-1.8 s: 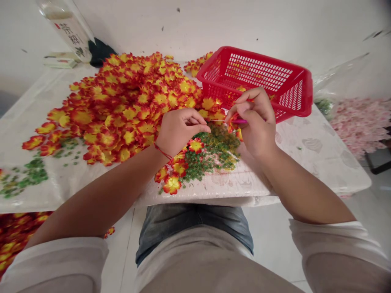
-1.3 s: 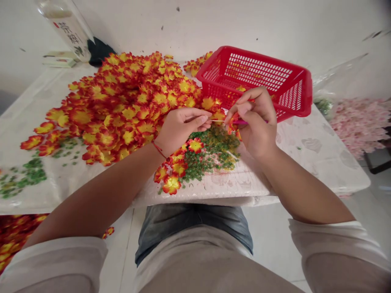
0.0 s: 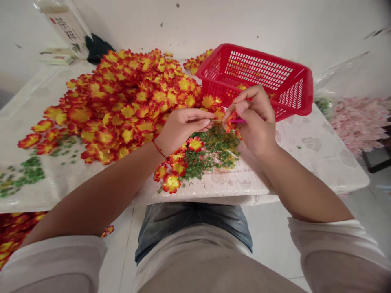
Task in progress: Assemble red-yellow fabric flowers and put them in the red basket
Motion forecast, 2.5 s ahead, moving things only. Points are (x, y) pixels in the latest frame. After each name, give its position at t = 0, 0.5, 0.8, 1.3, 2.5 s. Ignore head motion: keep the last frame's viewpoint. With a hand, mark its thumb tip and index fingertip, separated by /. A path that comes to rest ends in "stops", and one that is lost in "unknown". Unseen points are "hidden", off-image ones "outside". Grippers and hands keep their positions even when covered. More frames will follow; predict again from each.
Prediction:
pink-handled needle tool: (237, 121) (237, 123) (236, 122) (230, 116) (230, 120)
red-yellow fabric flower: (232, 125) (224, 127) (223, 127) (217, 119) (217, 122)
left hand: (216, 124)/(216, 117) (215, 127)/(214, 126) (211, 125)/(214, 128) (206, 119)/(207, 124) (206, 122)/(207, 127)
right hand: (238, 103)/(238, 106) (233, 108)/(230, 109) (229, 109)/(229, 107) (220, 115)/(223, 121) (216, 121)/(222, 127)

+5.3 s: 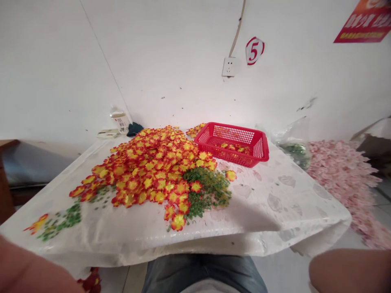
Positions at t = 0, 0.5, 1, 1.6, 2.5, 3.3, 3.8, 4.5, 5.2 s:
pink-handled needle tool: hidden hidden (306, 170) (222, 158) (220, 164) (211, 165) (224, 158) (216, 165) (215, 165)

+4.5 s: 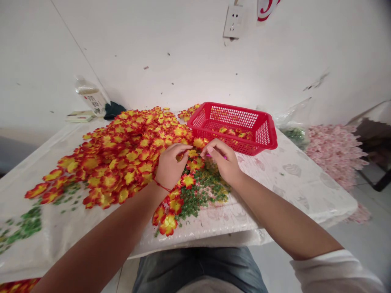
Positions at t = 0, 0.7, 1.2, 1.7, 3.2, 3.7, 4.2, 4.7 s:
pink-handled needle tool: (214, 155) (212, 156) (216, 159) hidden (236, 146) (240, 139) (236, 140) (232, 148)
red-yellow fabric flower: hidden hidden hidden (206, 153) (222, 152) (227, 147) (224, 147) (220, 153)
left hand: (186, 152)/(192, 149) (190, 152)/(186, 150) (192, 153)/(190, 152) (184, 146)/(184, 142) (39, 110)/(4, 86) (94, 126)/(65, 91) (176, 155)/(181, 151) (194, 156)/(195, 156)
right hand: (207, 146)/(206, 156) (205, 147)/(204, 156) (201, 149)/(200, 151) (209, 145)/(205, 147) (218, 135)/(220, 150) (221, 126)/(221, 140) (221, 127)/(220, 139) (217, 137)/(215, 148)

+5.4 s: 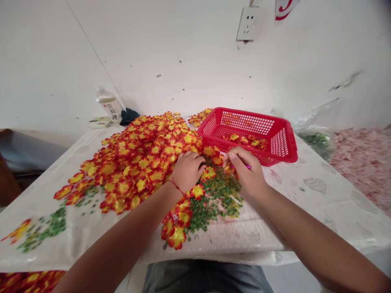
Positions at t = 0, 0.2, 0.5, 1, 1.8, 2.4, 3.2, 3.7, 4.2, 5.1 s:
pink-handled needle tool: (243, 164) (244, 165) (245, 166) (243, 172) (243, 173) (237, 174) (229, 165) (229, 165) (228, 166) (226, 167)
red-yellow fabric flower: (230, 168) (230, 168) (230, 169) (227, 172) (228, 173) (221, 174) (214, 168) stops
small green plastic calyx: hidden hidden (205, 161) (211, 164) (211, 166) (215, 173) (210, 166) (210, 165) (211, 165) hidden
left hand: (204, 165)/(204, 164) (204, 162)/(205, 164) (203, 163)/(204, 163) (211, 166)/(210, 164) (211, 167)/(210, 166) (212, 172)/(216, 175) (208, 165)/(211, 167) stops
right hand: (228, 152)/(225, 163) (229, 152)/(225, 163) (231, 153)/(226, 164) (231, 161)/(223, 170) (231, 162)/(224, 171) (222, 163)/(218, 169) (217, 163)/(222, 169) stops

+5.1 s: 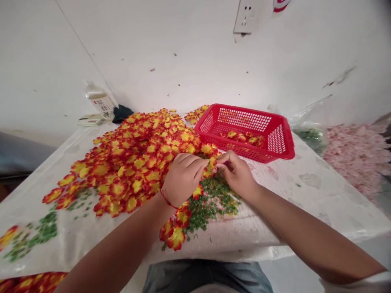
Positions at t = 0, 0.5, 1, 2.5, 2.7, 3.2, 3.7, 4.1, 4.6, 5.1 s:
pink-handled needle tool: (224, 165) (226, 163) (228, 161) (247, 183) hidden hidden hidden hidden hidden hidden
red-yellow fabric flower: (211, 165) (210, 166) (205, 159) hidden hidden hidden hidden hidden hidden hidden
left hand: (205, 164)/(209, 164) (204, 165)/(208, 167) (197, 158)/(200, 161) (173, 185)/(177, 182) (172, 186)/(177, 182) (179, 180)/(185, 177) (185, 174)/(191, 174) (197, 167)/(200, 168) (209, 162)/(209, 158) (205, 161)/(205, 164)
right hand: (215, 163)/(218, 167) (213, 165)/(215, 169) (226, 162)/(225, 163) (240, 179)/(234, 175) (238, 180)/(232, 175) (225, 177)/(221, 175) (227, 170)/(225, 171) (222, 164)/(222, 163) (212, 160)/(212, 159) (209, 160)/(211, 162)

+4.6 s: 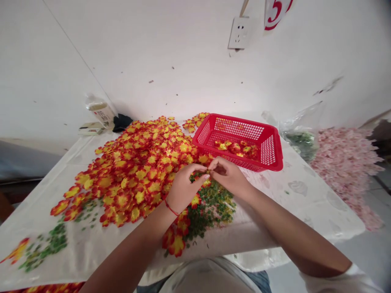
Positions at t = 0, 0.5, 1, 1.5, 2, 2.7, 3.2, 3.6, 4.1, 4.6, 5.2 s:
left hand: (206, 175)/(206, 171) (203, 174)/(203, 176) (205, 176)/(205, 173) (206, 179)/(205, 177) (205, 177)/(204, 177) (204, 176)/(206, 175) (204, 177)/(204, 176) (204, 175)/(205, 172) (202, 177)/(203, 178) stops
right hand: (209, 172)/(209, 171) (206, 174)/(208, 174) (206, 178)/(210, 176) (208, 180)/(208, 175) (208, 177)/(211, 175) (208, 177)/(207, 173) (207, 178)/(209, 175) (207, 180)/(207, 174) (208, 178)/(210, 177) (208, 182)/(210, 176) (208, 182)/(210, 175)

